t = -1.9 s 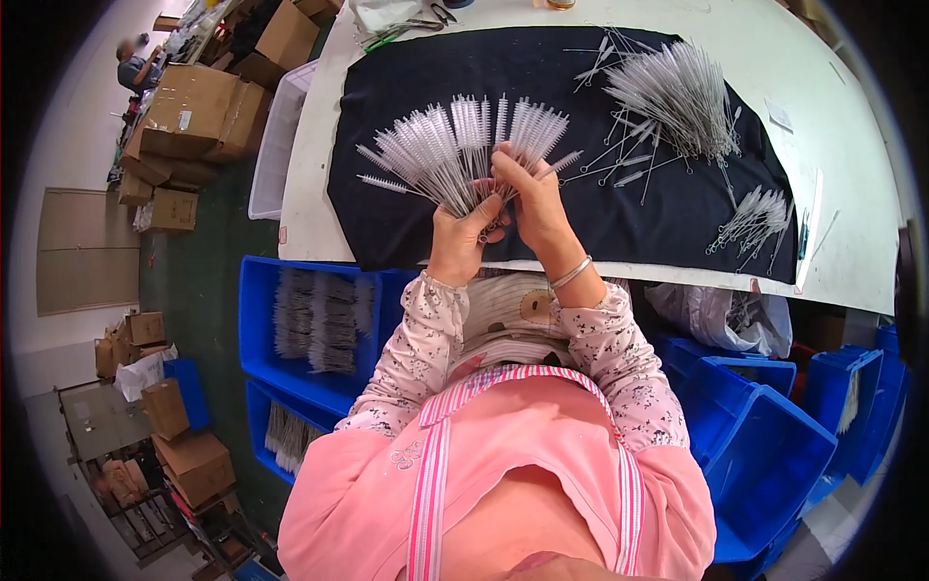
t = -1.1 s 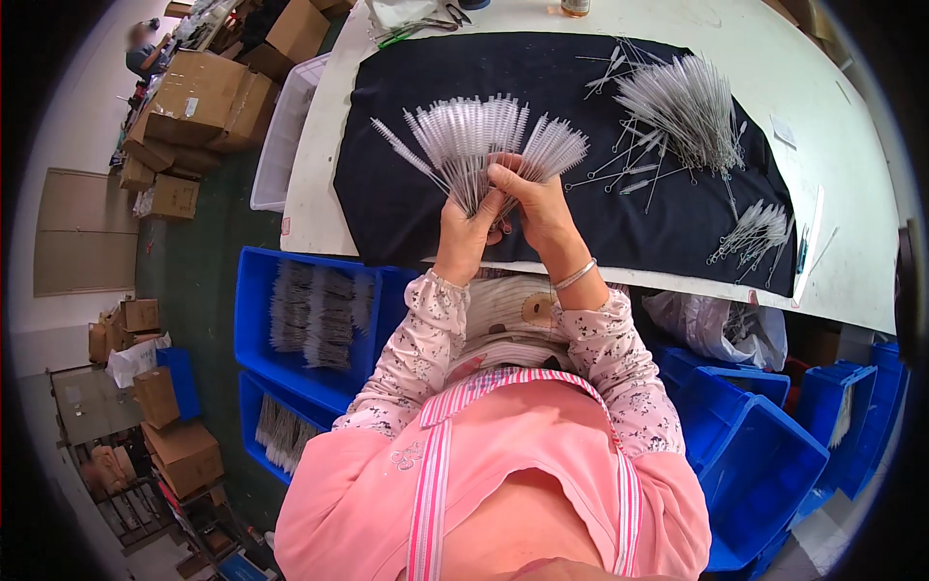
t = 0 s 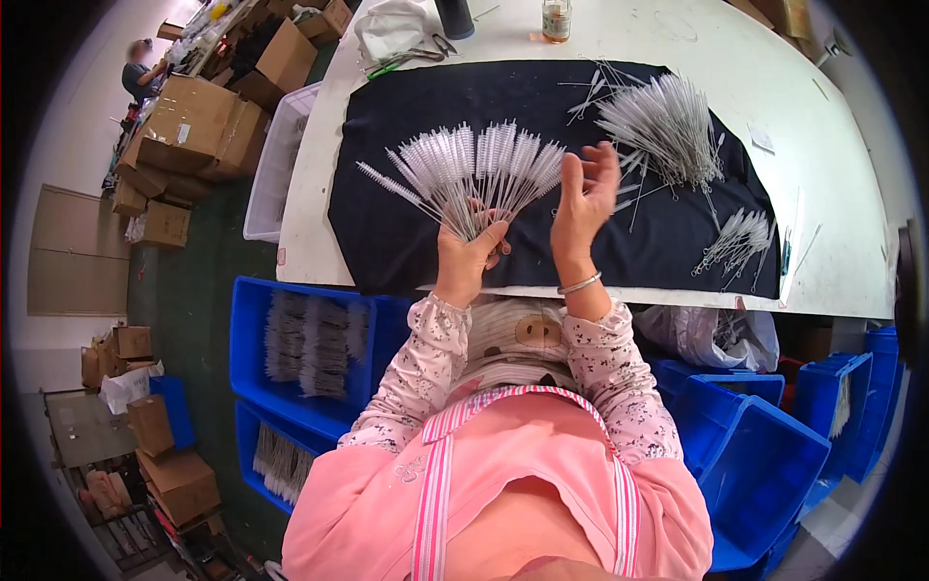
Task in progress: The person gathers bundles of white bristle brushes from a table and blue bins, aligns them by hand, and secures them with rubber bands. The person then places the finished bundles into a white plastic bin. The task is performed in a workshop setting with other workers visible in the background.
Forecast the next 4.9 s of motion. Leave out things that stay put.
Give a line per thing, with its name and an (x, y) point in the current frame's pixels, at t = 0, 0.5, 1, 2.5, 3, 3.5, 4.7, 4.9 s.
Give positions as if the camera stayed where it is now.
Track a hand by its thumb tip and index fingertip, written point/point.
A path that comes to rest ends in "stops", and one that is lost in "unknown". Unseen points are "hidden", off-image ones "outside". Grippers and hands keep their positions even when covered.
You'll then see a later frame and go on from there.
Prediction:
bundle of white bristle brushes: (467, 171) (467, 180) (480, 181) (472, 186) (472, 185) (471, 173) (452, 180) (446, 177)
left hand: (502, 225)/(484, 208) (500, 222)/(484, 208) (507, 229)/(498, 225) (493, 219)/(492, 215) (491, 218)/(496, 211) (485, 205)/(504, 202) (481, 205)/(500, 209) (475, 206)/(502, 207)
right hand: (564, 153)/(590, 143) (495, 181)/(500, 185) (635, 160)/(624, 165) (501, 200)/(503, 200) (506, 202)/(502, 204) (514, 194)/(512, 186) (504, 192)/(501, 188) (506, 187)/(501, 188)

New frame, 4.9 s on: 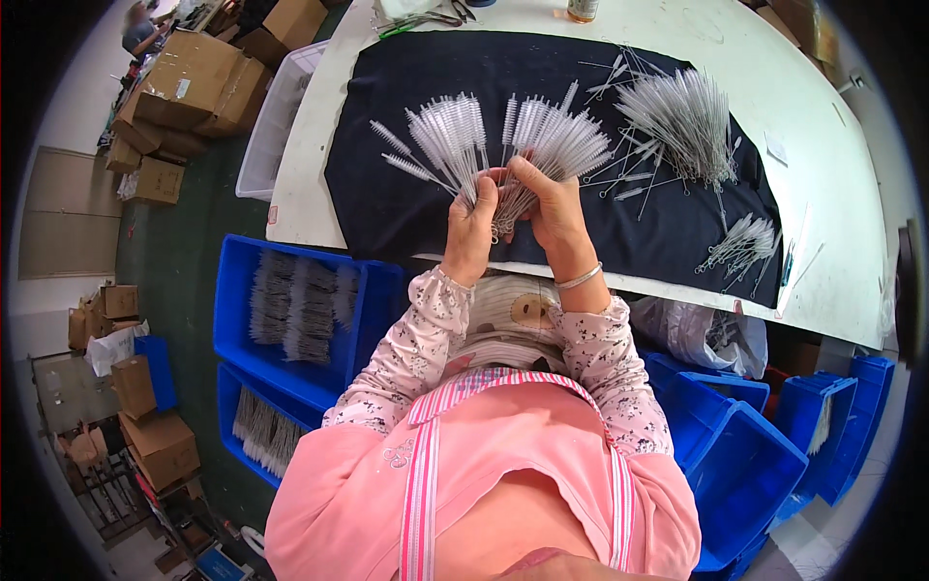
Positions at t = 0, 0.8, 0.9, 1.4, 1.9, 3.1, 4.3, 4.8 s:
bundle of white bristle brushes: (457, 141) (462, 141) (458, 140) (413, 161) (327, 145) (323, 187) (456, 180) (462, 144)
bundle of white bristle brushes: hidden (556, 153) (557, 152) (538, 146) (460, 187) (412, 58) (418, 72) (418, 72)
left hand: (485, 174)/(512, 178) (496, 180)/(514, 182) (495, 178)/(512, 183) (457, 177)/(485, 185) (384, 155)/(414, 139) (342, 209)/(369, 216) (458, 218)/(469, 223) (460, 188)/(480, 193)
right hand: (519, 158)/(514, 158) (517, 161)/(517, 162) (523, 157)/(524, 158) (500, 162)/(502, 153) (465, 237)/(464, 232) (438, 74)/(444, 68) (390, 153)/(376, 122) (479, 166)/(479, 160)

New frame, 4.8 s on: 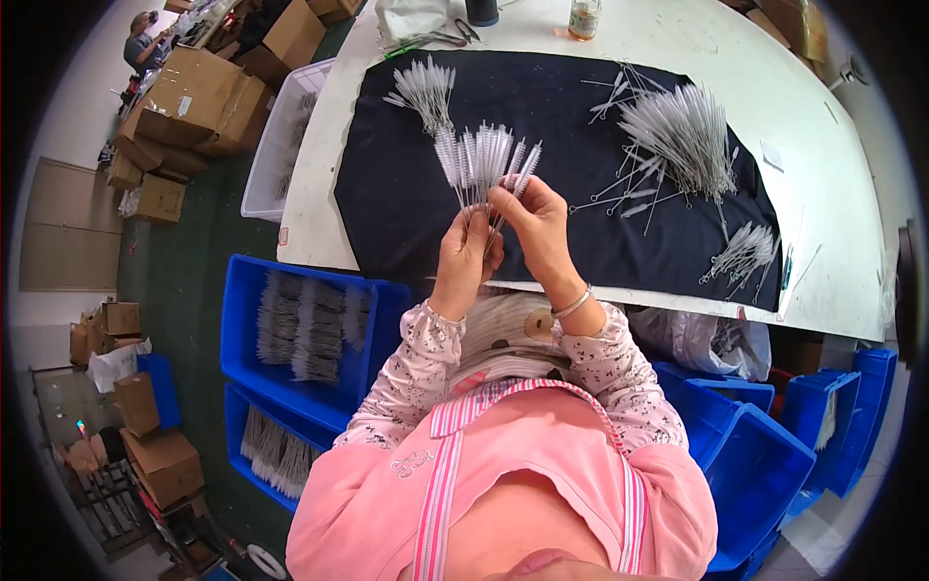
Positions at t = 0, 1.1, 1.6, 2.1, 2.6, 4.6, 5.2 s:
bundle of white bristle brushes: (479, 167) (522, 177) (527, 177) (535, 180) (572, 177) (511, 173) (520, 175)
left hand: (477, 211)/(496, 215) (510, 211)/(515, 220) (516, 210)/(516, 218) (516, 213)/(527, 219) (544, 245)/(542, 244) (523, 223)/(524, 208) (524, 221)/(524, 212)
right hand: (496, 190)/(496, 183) (521, 193)/(521, 196) (525, 195)/(523, 196) (529, 195)/(523, 183) (540, 175)/(536, 161) (540, 188)/(535, 187) (530, 190)/(527, 186)

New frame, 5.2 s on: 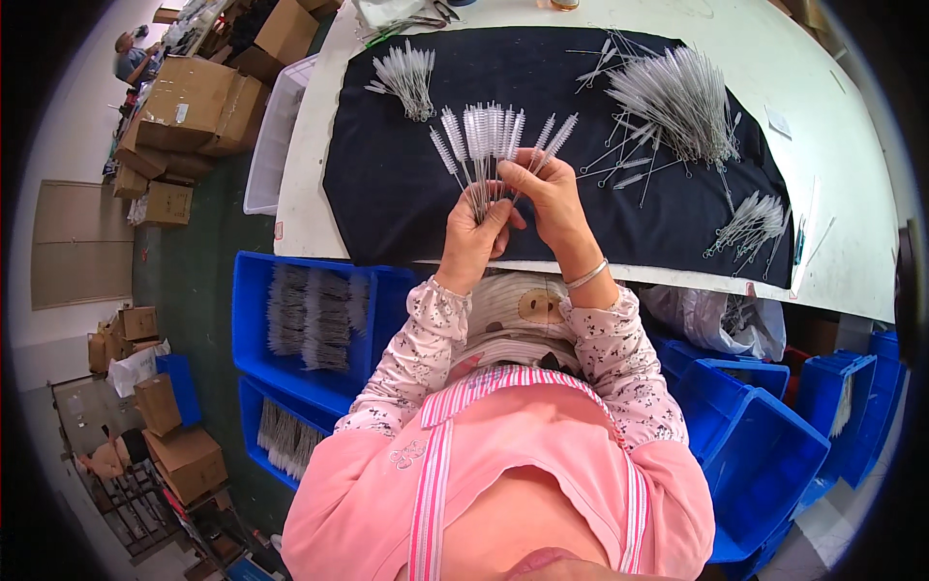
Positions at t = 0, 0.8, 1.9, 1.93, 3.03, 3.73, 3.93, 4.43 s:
bundle of white bristle brushes: (491, 150) (505, 148) (519, 149) (520, 149) (399, 78) stops
left hand: (504, 197)/(506, 188) (490, 187)/(510, 190) (476, 189)/(514, 205) (478, 191)/(514, 207) (428, 91)/(371, 88) (689, 142)/(712, 106) (687, 125)/(705, 102) (681, 120)/(704, 102)
right hand: (507, 164)/(506, 161) (500, 166)/(494, 169) (494, 175)/(484, 163) (494, 177)/(483, 160) (668, 153)/(676, 148) (701, 116)/(717, 121) (697, 114)/(711, 127) (698, 113)/(702, 117)

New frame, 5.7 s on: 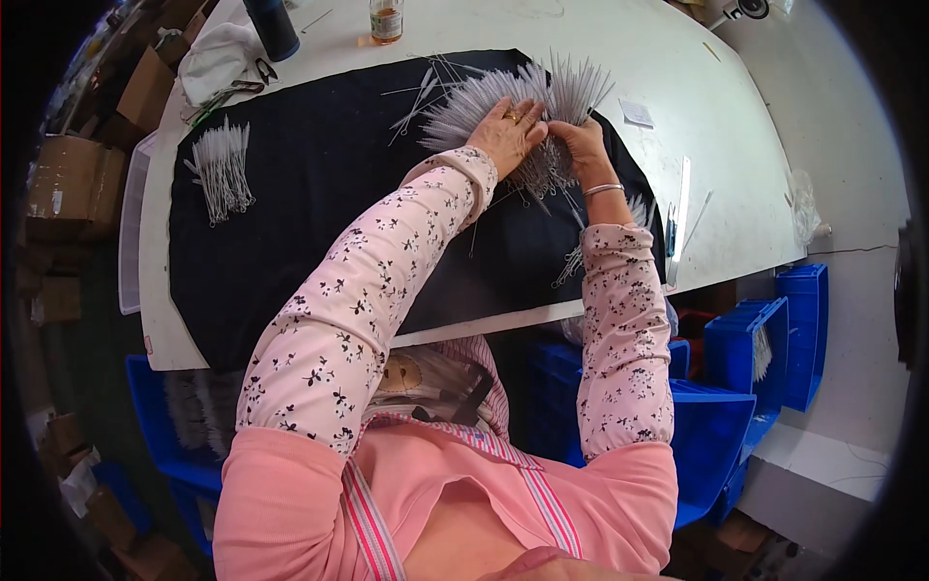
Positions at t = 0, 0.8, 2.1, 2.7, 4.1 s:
thick bundle of white bristle brushes: (573, 102) (596, 108) (427, 184) (295, 238) (278, 220)
left hand: (527, 139)/(537, 122) (531, 147)/(550, 125) (422, 255)/(469, 219) (315, 212)/(303, 206) (243, 150)/(250, 166)
right hand: (546, 122)/(551, 110) (567, 124)/(572, 119) (453, 155)/(418, 160) (324, 222)/(335, 269) (352, 244)/(368, 245)

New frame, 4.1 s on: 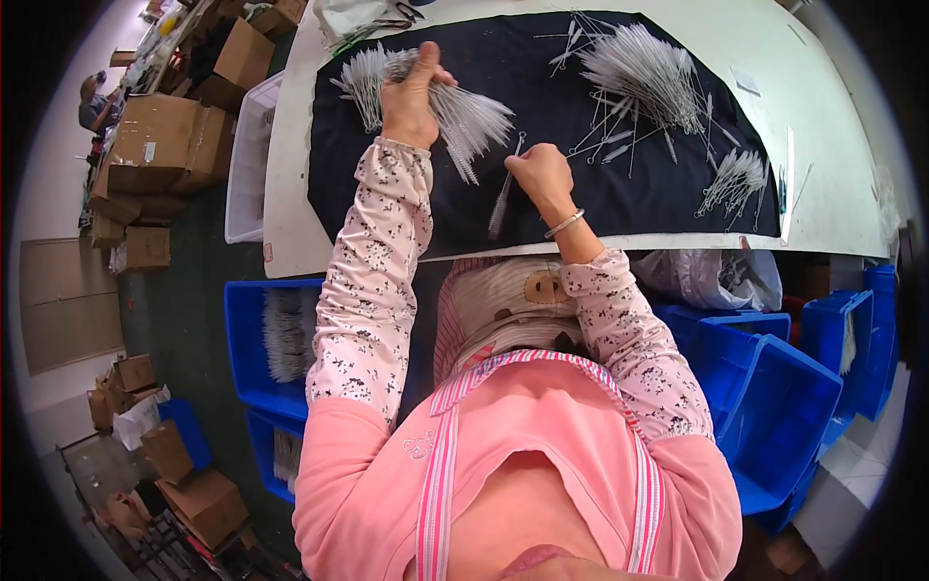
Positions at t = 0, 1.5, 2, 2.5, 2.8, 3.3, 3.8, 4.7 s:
thick bundle of white bristle brushes: (457, 116) (439, 142) (452, 129) (456, 130) (460, 129) (433, 127) (505, 138) (474, 181)
left hand: (430, 48)/(431, 66) (390, 100)/(402, 101) (388, 110)/(409, 104) (390, 112)/(414, 105) (394, 111)/(415, 111) (362, 118)/(376, 116) (527, 138)/(522, 121) (497, 145)/(494, 129)
right hand: (513, 160)/(525, 165) (523, 70)/(520, 64) (472, 150)/(472, 138) (488, 128)/(490, 114) (465, 152)/(471, 145) (535, 152)/(535, 153) (538, 105)/(544, 105) (451, 155)/(458, 137)

